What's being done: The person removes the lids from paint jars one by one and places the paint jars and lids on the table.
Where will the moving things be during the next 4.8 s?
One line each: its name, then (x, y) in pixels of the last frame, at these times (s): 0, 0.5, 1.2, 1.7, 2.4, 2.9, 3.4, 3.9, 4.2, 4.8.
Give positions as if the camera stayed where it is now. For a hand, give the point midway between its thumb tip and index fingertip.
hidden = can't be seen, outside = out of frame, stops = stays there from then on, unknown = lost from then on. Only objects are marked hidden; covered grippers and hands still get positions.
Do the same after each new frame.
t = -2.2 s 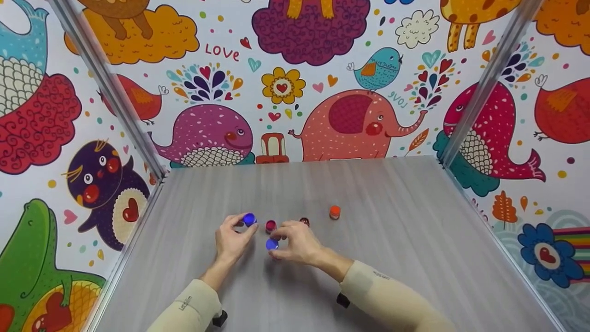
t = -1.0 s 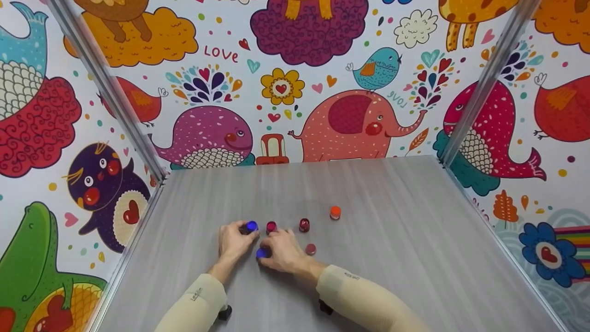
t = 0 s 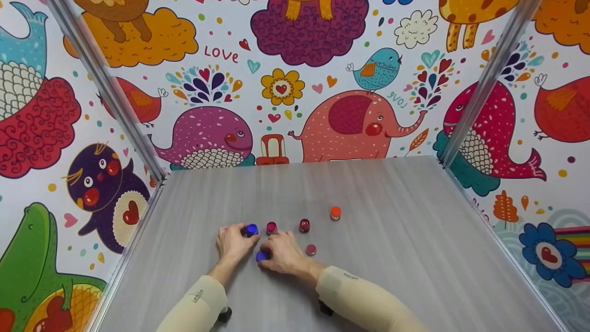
left hand: (253, 236) (254, 234) (259, 228) (265, 229) (276, 229) (291, 229) (305, 227) (314, 221) (318, 218) (330, 217)
right hand: (260, 261) (260, 262) (265, 248) (279, 241) (303, 233) (319, 227) (328, 224) (335, 220) (339, 219) (340, 217)

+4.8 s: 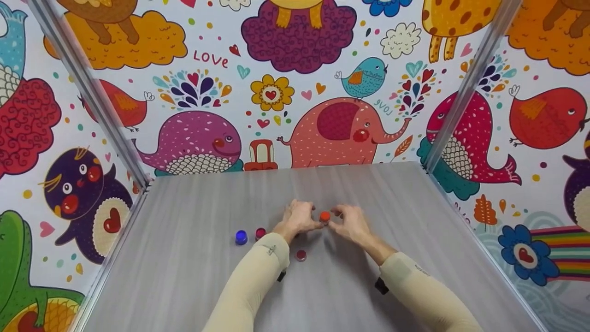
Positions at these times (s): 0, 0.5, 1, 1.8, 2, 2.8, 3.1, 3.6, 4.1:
left hand: (319, 222) (323, 226) (323, 225) (325, 225) (324, 225) (326, 218) (327, 220) (327, 223) (331, 223)

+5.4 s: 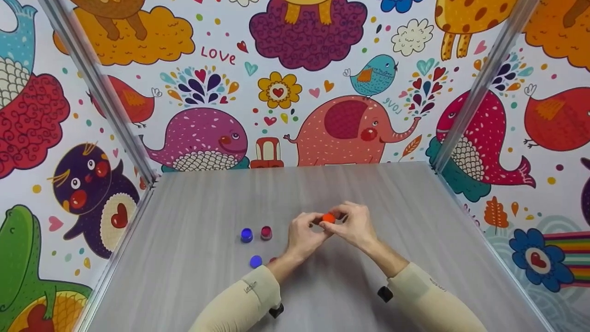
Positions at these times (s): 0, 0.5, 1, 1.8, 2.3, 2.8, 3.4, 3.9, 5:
orange paint jar: (327, 222) (323, 224) (322, 225) (320, 232) stops
orange lid: (329, 219) (325, 220) (324, 222) (322, 228) stops
left hand: (331, 227) (327, 229) (326, 229) (326, 239) (327, 238) (324, 238) (323, 237) (323, 237) (325, 242)
right hand: (325, 225) (321, 227) (319, 227) (316, 236) (317, 237) (317, 234) (316, 235) (316, 234) (318, 238)

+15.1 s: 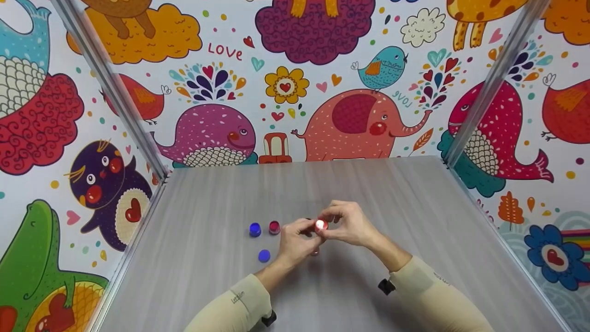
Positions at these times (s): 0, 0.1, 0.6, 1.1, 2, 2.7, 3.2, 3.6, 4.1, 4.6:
orange lid: (321, 225) (322, 225) (323, 227) (322, 227) (323, 224) (323, 224) (324, 225) (324, 222) (328, 220) (332, 220)
right hand: (317, 231) (317, 231) (319, 233) (319, 234) (319, 230) (320, 230) (320, 230) (320, 228) (325, 225) (328, 225)

